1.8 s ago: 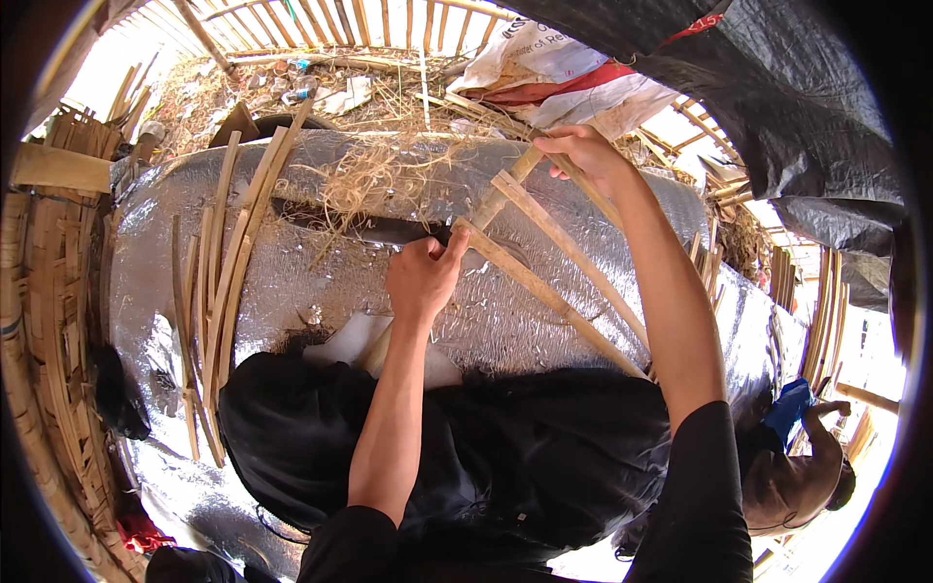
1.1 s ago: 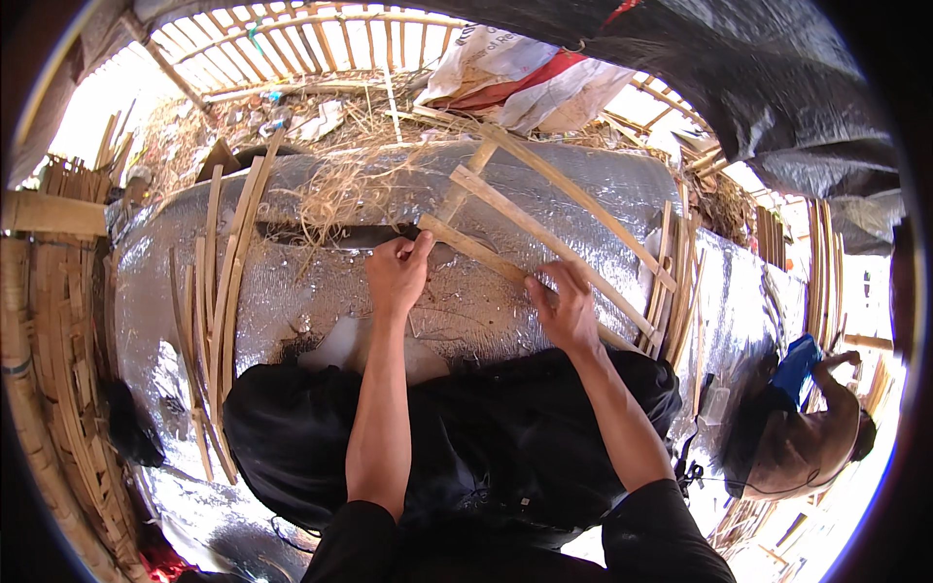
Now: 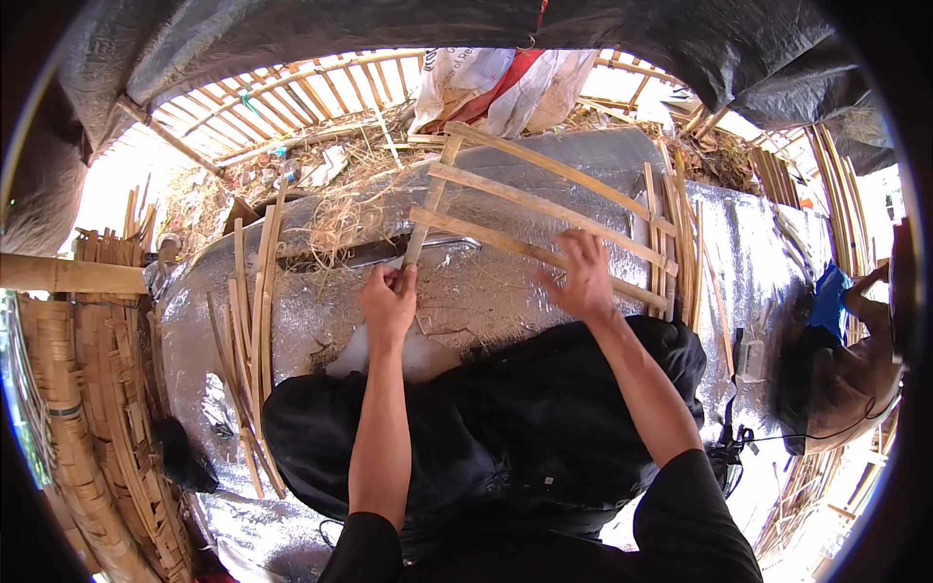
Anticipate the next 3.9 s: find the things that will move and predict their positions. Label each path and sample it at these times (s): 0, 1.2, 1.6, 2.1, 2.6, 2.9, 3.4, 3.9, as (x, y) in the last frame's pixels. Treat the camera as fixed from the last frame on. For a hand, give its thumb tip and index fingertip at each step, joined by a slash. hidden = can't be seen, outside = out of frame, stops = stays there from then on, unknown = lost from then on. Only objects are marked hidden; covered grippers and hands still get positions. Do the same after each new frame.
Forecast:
dark machete: (373, 252) (380, 234) stops
grey weathered bamboo slat: hidden hidden hidden hidden (717, 309) (736, 268) (733, 201) hidden
right hand: (550, 258)/(558, 234) (458, 257)/(466, 241) (457, 261)/(466, 239) (698, 281)/(708, 281) (685, 312)/(694, 317) (721, 299)/(714, 309) (730, 246)/(732, 236) (529, 276)/(534, 262)

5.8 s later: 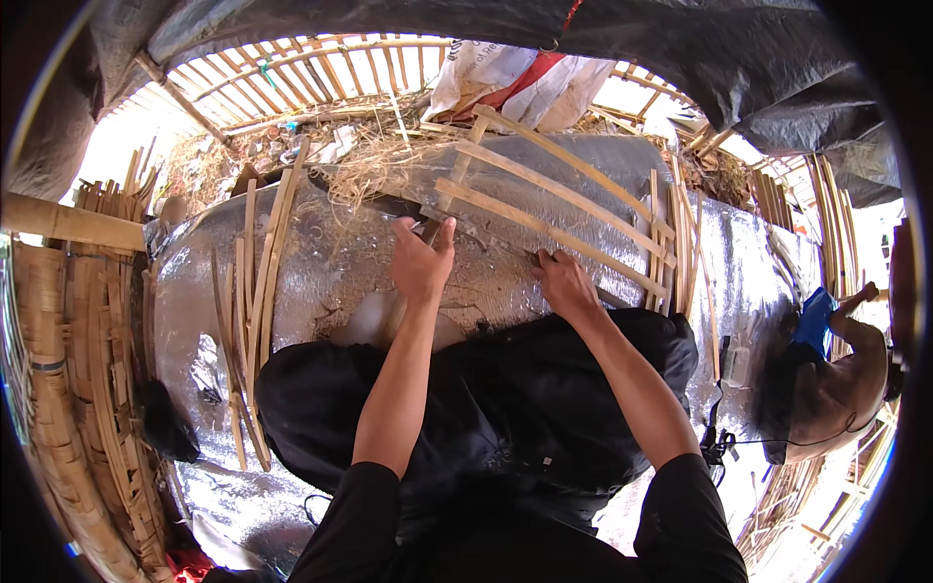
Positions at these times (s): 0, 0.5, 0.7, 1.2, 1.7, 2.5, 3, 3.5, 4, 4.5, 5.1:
grey weathered bamboo slat: (519, 251) (519, 253) (529, 253) (765, 269) (704, 277) stops
yellow bamboo slat with node: hidden hidden hidden hidden hidden (736, 215) (517, 260) (529, 263) (540, 266) (529, 269) (528, 267)
left hand: (448, 220)/(413, 215) (446, 223)/(420, 208) (443, 222)/(420, 205) (425, 232)/(419, 219) (426, 231)/(419, 219) (427, 228)/(418, 215) (426, 219)/(411, 216) (443, 221)/(422, 207) (443, 219)/(423, 207) (442, 224)/(421, 212) (449, 230)/(422, 216)
right hand: (537, 273)/(540, 256) (535, 277)/(536, 258) (554, 269)/(553, 248) (772, 249)/(772, 251) (668, 285)/(682, 279) (720, 232)/(720, 220) (533, 274)/(538, 260) (552, 289)/(573, 261) (568, 352)/(573, 316) (564, 301)/(561, 279) (569, 304)/(563, 275)

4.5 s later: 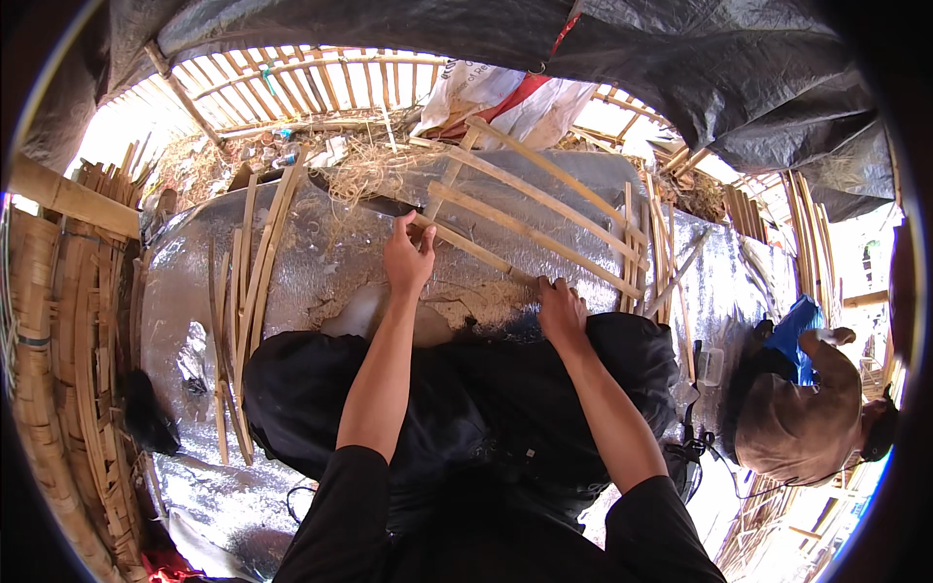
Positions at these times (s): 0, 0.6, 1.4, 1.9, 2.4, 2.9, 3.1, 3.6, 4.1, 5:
yellow bamboo slat with node: (513, 271) (512, 269) (515, 273) (507, 272) (507, 272) (509, 271) (519, 268) (540, 281) (435, 226) (436, 224)
left hand: (434, 226)/(415, 214) (441, 231)/(415, 218) (439, 235)/(412, 217) (438, 236)/(408, 216) (439, 237)/(411, 216) (441, 237)/(412, 218) (446, 235)/(416, 217) stops
right hand: (546, 302)/(543, 283) (550, 305)/(545, 278) (537, 305)/(543, 276) (644, 277)/(646, 273) (714, 381)/(716, 386) (723, 367)/(723, 364) (725, 329)/(726, 325) (440, 222)/(440, 216) stops

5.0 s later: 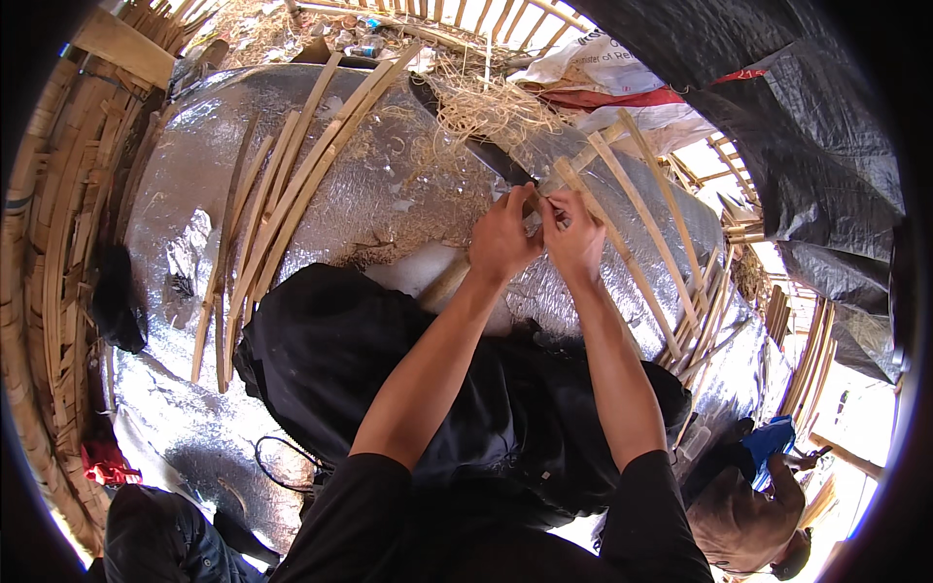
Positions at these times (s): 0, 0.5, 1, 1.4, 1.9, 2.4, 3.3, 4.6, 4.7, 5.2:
yellow bamboo slat with node: (541, 203) (569, 240) (597, 279) (618, 311) (599, 283) (596, 282) (562, 235) stops
left hand: (542, 226)/(528, 187) (533, 208)/(533, 188) stops
right hand: (546, 201)/(553, 198) (544, 204)/(546, 205) (544, 204)/(547, 204) (535, 206)/(540, 202) (719, 374)/(717, 371) (551, 357)/(556, 343) (570, 238)/(581, 232) (567, 236)/(583, 226) (568, 237)/(586, 226) (575, 236)/(595, 235)

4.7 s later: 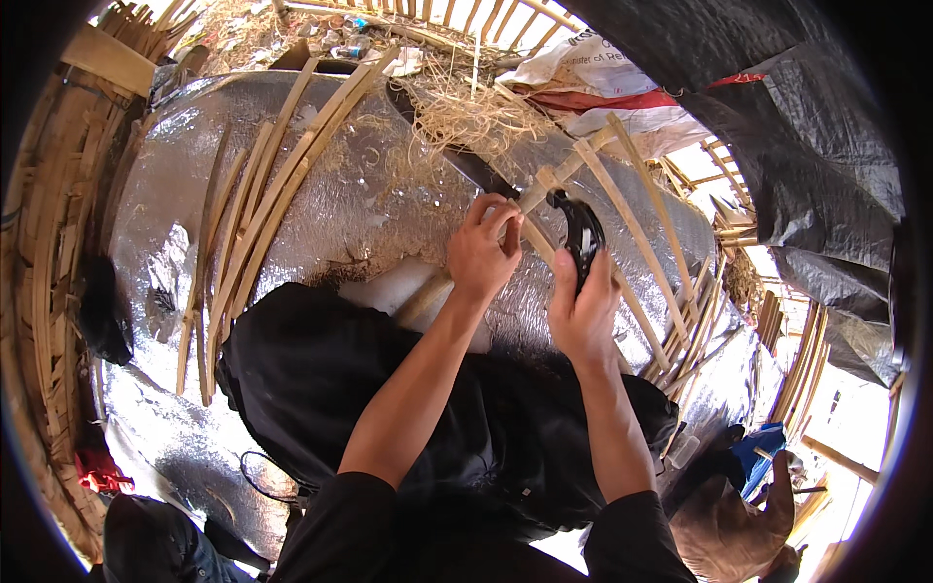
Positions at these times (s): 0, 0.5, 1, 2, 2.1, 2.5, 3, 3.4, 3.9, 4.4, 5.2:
yellow bamboo slat with node: (542, 246) (543, 243) (548, 240) (550, 243) (549, 245) (546, 242) (558, 259) (559, 257) (547, 242) (527, 213) (546, 237)
black claw hammer: (582, 233) (577, 238) (578, 233) (562, 250) (564, 251) (556, 255) (584, 263) (583, 266) (572, 248) (554, 240) (563, 230)
right hand: (549, 254)/(568, 242) (558, 249)/(580, 248) (561, 244)/(576, 245) (551, 267)/(573, 254) (552, 269)/(575, 256) (550, 271)/(572, 261) (569, 276)/(586, 275) (566, 280)/(586, 275) (558, 269)/(575, 256) (552, 260)/(570, 250) (562, 256)/(584, 246)

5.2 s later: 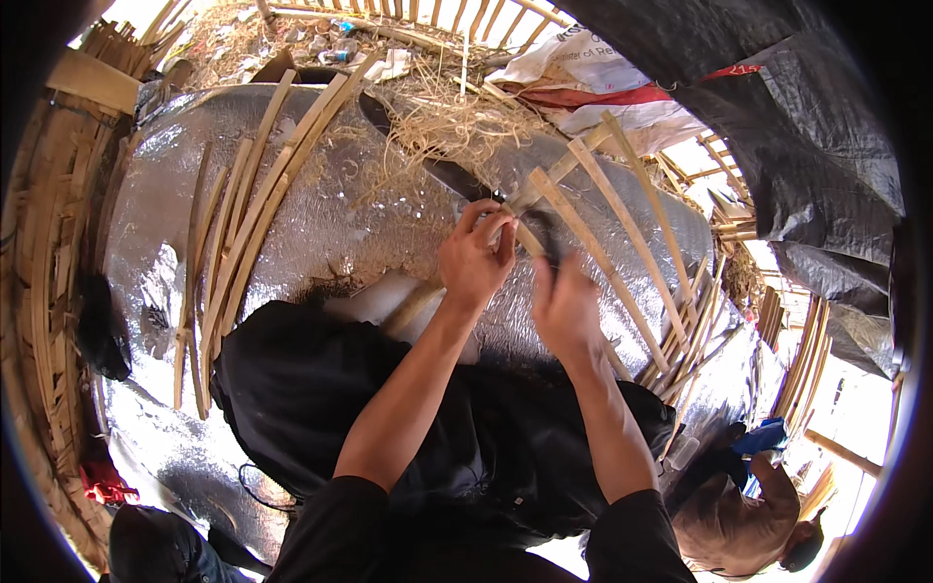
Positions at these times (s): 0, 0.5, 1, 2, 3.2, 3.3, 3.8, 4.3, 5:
yellow bamboo slat with node: (529, 243) (533, 250) (530, 248) (523, 243) (519, 236) (517, 234) (519, 234) (519, 233) (542, 258)
black claw hammer: (545, 238) (557, 251) (555, 245) (540, 249) (542, 248) (542, 247) (551, 235) (534, 237) (582, 225)
left hand: (509, 221)/(506, 219) (509, 222)/(507, 218) (507, 224)/(499, 207) (510, 233)/(498, 204) (518, 240)/(496, 199) (520, 243)/(495, 201) (525, 244)/(490, 200) stops
right hand: (545, 266)/(568, 253) (548, 269)/(561, 265) (543, 267)/(559, 261) (533, 266)/(552, 253) (533, 264)/(552, 253) (534, 263)/(553, 251) (550, 264)/(565, 249) (536, 254)/(556, 237) (568, 250)/(583, 234)

